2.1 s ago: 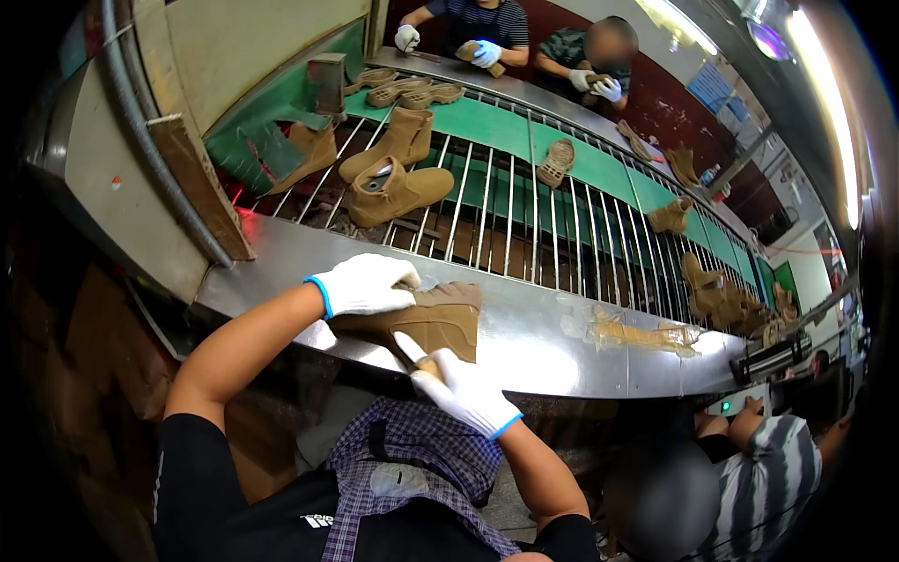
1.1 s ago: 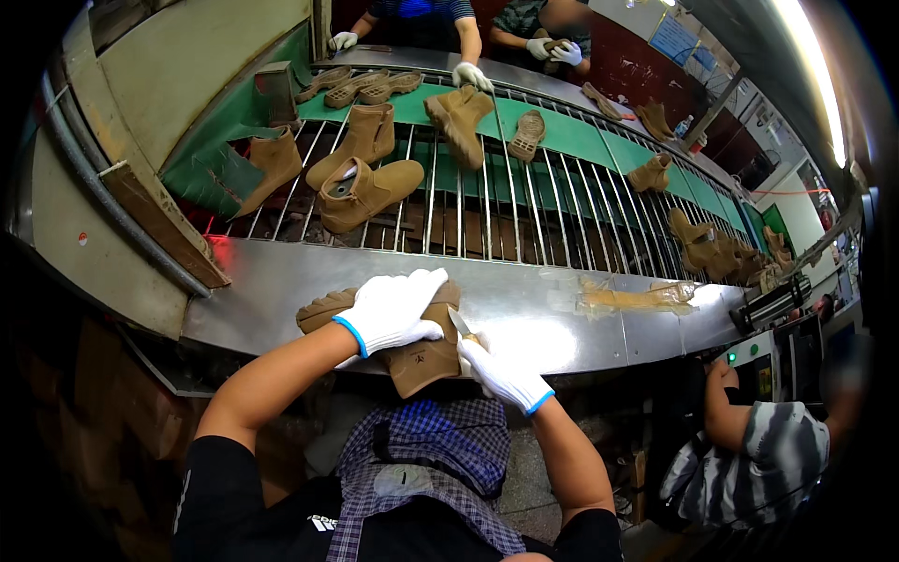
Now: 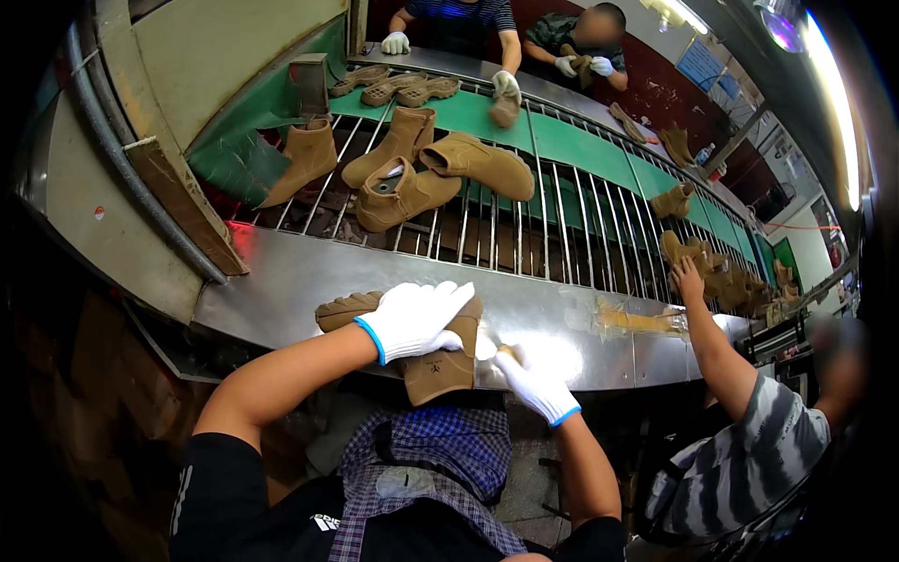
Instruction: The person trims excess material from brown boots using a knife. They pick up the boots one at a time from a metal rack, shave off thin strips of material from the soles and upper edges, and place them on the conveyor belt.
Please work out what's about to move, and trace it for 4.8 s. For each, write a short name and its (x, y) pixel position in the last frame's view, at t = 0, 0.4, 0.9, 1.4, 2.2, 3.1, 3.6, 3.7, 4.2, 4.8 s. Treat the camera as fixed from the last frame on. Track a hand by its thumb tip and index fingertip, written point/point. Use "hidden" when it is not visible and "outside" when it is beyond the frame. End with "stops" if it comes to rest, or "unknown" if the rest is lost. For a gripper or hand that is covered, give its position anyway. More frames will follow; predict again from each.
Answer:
wooden-handled knife: (503, 350) (484, 352) (514, 345) (541, 339) stops
brown suede boot with sole: (426, 344) (418, 337) (416, 331) (406, 363) (393, 347) (609, 232) stops
brown rubber sole: (504, 108) (504, 108) (504, 108) (504, 108) (504, 108) (504, 108) (435, 100) (446, 102) (446, 108) (446, 245)
brown rubber sole: (426, 91) (426, 91) (426, 91) (426, 91) (426, 91) (426, 91) (426, 91) (426, 91) (426, 91) (384, 113)
left hand: (457, 343)/(464, 290) (449, 341)/(473, 318) (350, 274)/(352, 275) (371, 269)/(372, 282) (380, 256)/(382, 250) (351, 213)/(349, 209) (357, 205)/(354, 199) (360, 206)/(357, 198) (368, 169)/(368, 154) (376, 136)/(366, 121)
right hand: (495, 352)/(504, 346) (475, 358)/(481, 361) (486, 283)/(497, 267) (401, 359)/(403, 311) (408, 341)/(402, 323) (494, 166)/(514, 144) (443, 141)/(442, 123) (448, 140)/(449, 131) (504, 190)/(504, 184) (426, 351)/(438, 336)

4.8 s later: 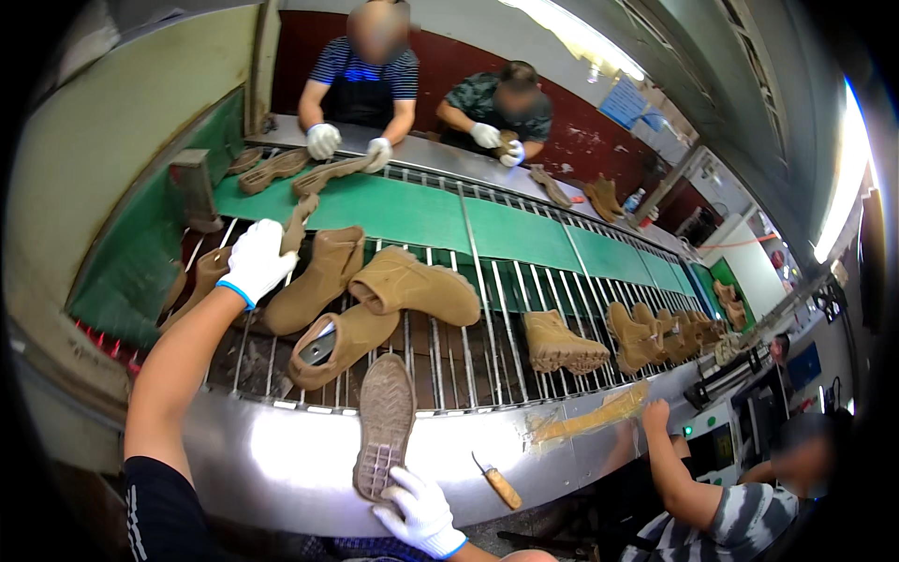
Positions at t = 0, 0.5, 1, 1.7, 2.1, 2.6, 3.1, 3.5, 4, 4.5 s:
brown suede zippered boot: (317, 278) (317, 278) (317, 278) (317, 278) (317, 278) (317, 278) (317, 278) (321, 295) (315, 383) (394, 521)
brown rubber sole: (384, 426) (368, 445) (294, 463) (299, 461) (301, 454) (299, 460) (299, 461) (301, 458) (297, 454) (293, 446)
brown rubber sole: (296, 225) (207, 462) (196, 442) stops
left hand: (288, 258)/(276, 237) (252, 521)/(240, 516) (294, 496)/(275, 476) (290, 482)/(281, 468) (284, 476)/(277, 461) (289, 483)/(280, 466) (289, 487)/(286, 478) (292, 488)/(288, 481) (280, 481)/(278, 476) (273, 472)/(271, 462)
right hand: (377, 506)/(386, 492) (366, 513)/(376, 499) (345, 492)/(355, 457) (342, 451)/(345, 434) (342, 450)/(343, 436) (345, 452)/(345, 440) (389, 286)/(403, 263) (330, 254)/(348, 246) (399, 314)/(420, 317) (400, 537)/(428, 523)

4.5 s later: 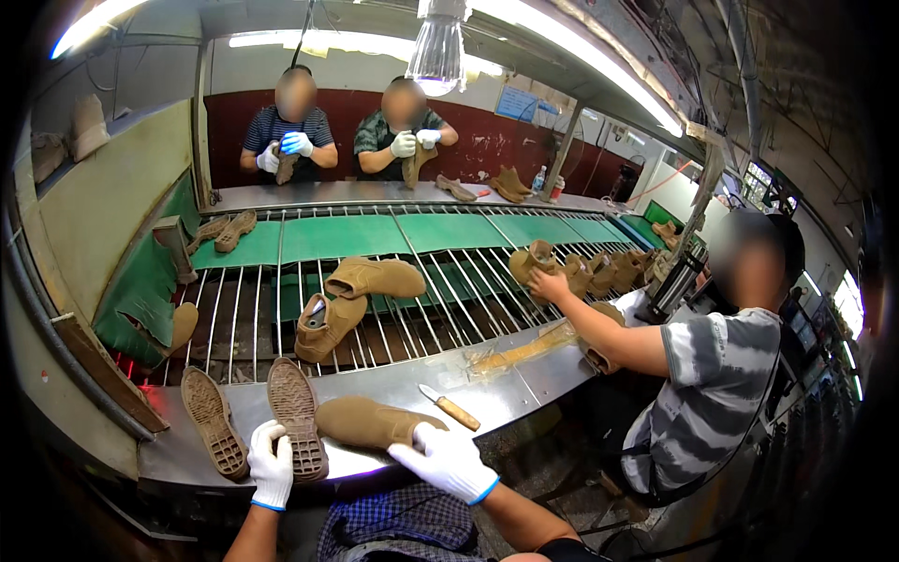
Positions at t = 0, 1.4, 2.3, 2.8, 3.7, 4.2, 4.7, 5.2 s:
brown suede zippered boot: (379, 426) (385, 464) (446, 496) (455, 528) (444, 524) (441, 526) (436, 505) (412, 530)
brown rubber sole: (296, 417) (302, 406) (340, 422) (401, 493) (394, 492) (392, 493) (402, 443) (381, 481)
left hand: (284, 440)/(280, 431) (340, 401)/(338, 394) (331, 366)/(342, 360) (403, 485)/(400, 451) (426, 513)/(409, 463) (424, 518)/(408, 465) (427, 467)/(412, 414) (390, 497)/(380, 454)
right hand: (392, 448)/(417, 442) (418, 470)/(399, 467) (478, 459)/(420, 478) (467, 494)/(424, 513) (446, 494)/(410, 507) (437, 502)/(409, 510) (452, 470)/(402, 478) (422, 474)/(400, 432)

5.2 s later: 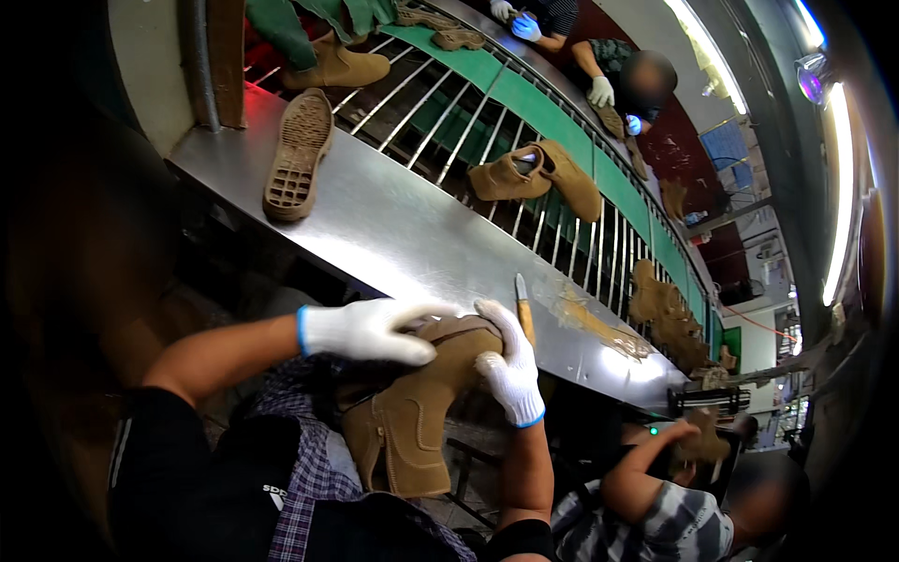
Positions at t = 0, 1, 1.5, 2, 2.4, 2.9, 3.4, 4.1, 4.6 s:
brown suede zippered boot: (419, 407) (414, 418) (428, 406) (368, 345) (368, 348) stops
brown rubber sole: (428, 334) (438, 354) (458, 344) (424, 313) (413, 333) (415, 366) (408, 375) (408, 367) (426, 324)
left hand: (427, 358)/(449, 308) (436, 374)/(479, 334) (415, 413)/(440, 321) (395, 312)/(424, 232) (394, 317)/(409, 270) (397, 316)/(417, 271) (418, 305)/(423, 290) (413, 256)/(411, 260) (423, 252)/(427, 265)
right hand: (469, 360)/(483, 304) (479, 376)/(491, 331) (474, 373)/(499, 311) (405, 334)/(430, 305) (421, 338)/(440, 303) (422, 294)/(422, 287) (419, 340)/(437, 308) (384, 321)/(433, 282) (390, 324)/(444, 270)

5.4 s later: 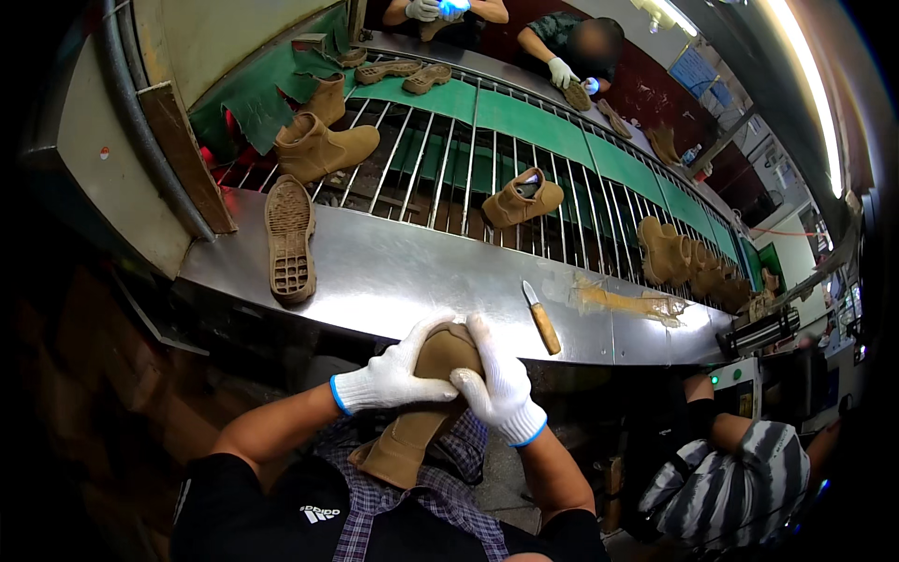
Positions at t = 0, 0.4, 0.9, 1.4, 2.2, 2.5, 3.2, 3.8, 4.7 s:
wooden-handled knife: (541, 318) (541, 318) hidden hidden hidden hidden hidden hidden (434, 299)
brown suede zippered boot: (419, 407) (419, 411) (420, 337) (434, 279) (429, 281) (430, 281) (483, 276) (514, 308) (391, 321)
brown rubber sole: (452, 334) (454, 336) (458, 287) (493, 279) (481, 276) (487, 270) (513, 271) (528, 307) (400, 283)
left hand: (457, 396)/(449, 315) (452, 400)/(442, 311) (351, 314)/(377, 307) (422, 322)/(426, 246) (419, 327)/(421, 248) (419, 331)/(414, 251) (463, 316)/(451, 251) (487, 309)/(481, 280) (379, 337)/(333, 316)
right hand: (453, 374)/(475, 316) (446, 374)/(460, 306) (517, 371)/(544, 297) (496, 284)/(504, 240) (501, 297)/(483, 225) (485, 297)/(491, 236) (519, 292)/(514, 250) (533, 299)/(532, 276) (423, 320)/(433, 290)

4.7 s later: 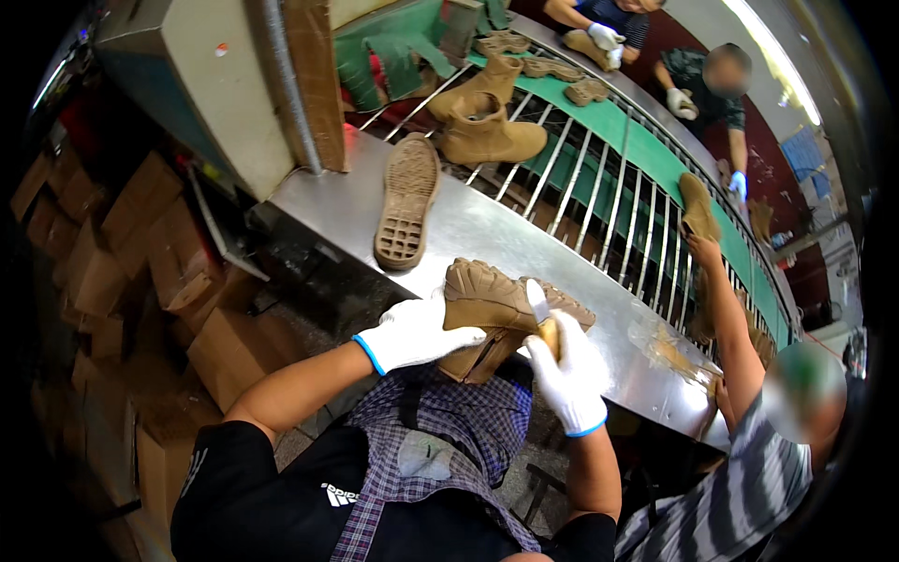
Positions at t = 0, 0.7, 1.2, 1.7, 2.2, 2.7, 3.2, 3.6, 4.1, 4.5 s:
wooden-handled knife: (544, 319) (561, 338) (556, 333) (496, 337) (574, 331) (568, 319) (571, 319) (584, 318) (568, 326) (584, 331)
brown suede zippered boot: (494, 326) (528, 336) (534, 331) (544, 318) (540, 332) stops
brown rubber sole: (517, 291) (560, 306) (563, 297) (561, 293) (573, 293) (571, 289) (571, 286) (575, 287) stops
left hand: (479, 340)/(433, 298) (507, 342)/(524, 264) (511, 334)/(514, 256) (512, 325)/(513, 270) (520, 340)/(545, 286) (513, 335)/(543, 282) (511, 332)/(548, 284) (518, 331)/(554, 280) (512, 327)/(551, 288) (520, 329)/(560, 286)
right hand: (533, 340)/(551, 312) (554, 351)/(573, 354) (540, 346)/(561, 346) (488, 351)/(514, 344) (569, 344)/(585, 340) (561, 324)/(567, 334) (565, 326)/(574, 329) (576, 329)/(584, 330) (563, 336)/(572, 339) (575, 344)/(588, 346)

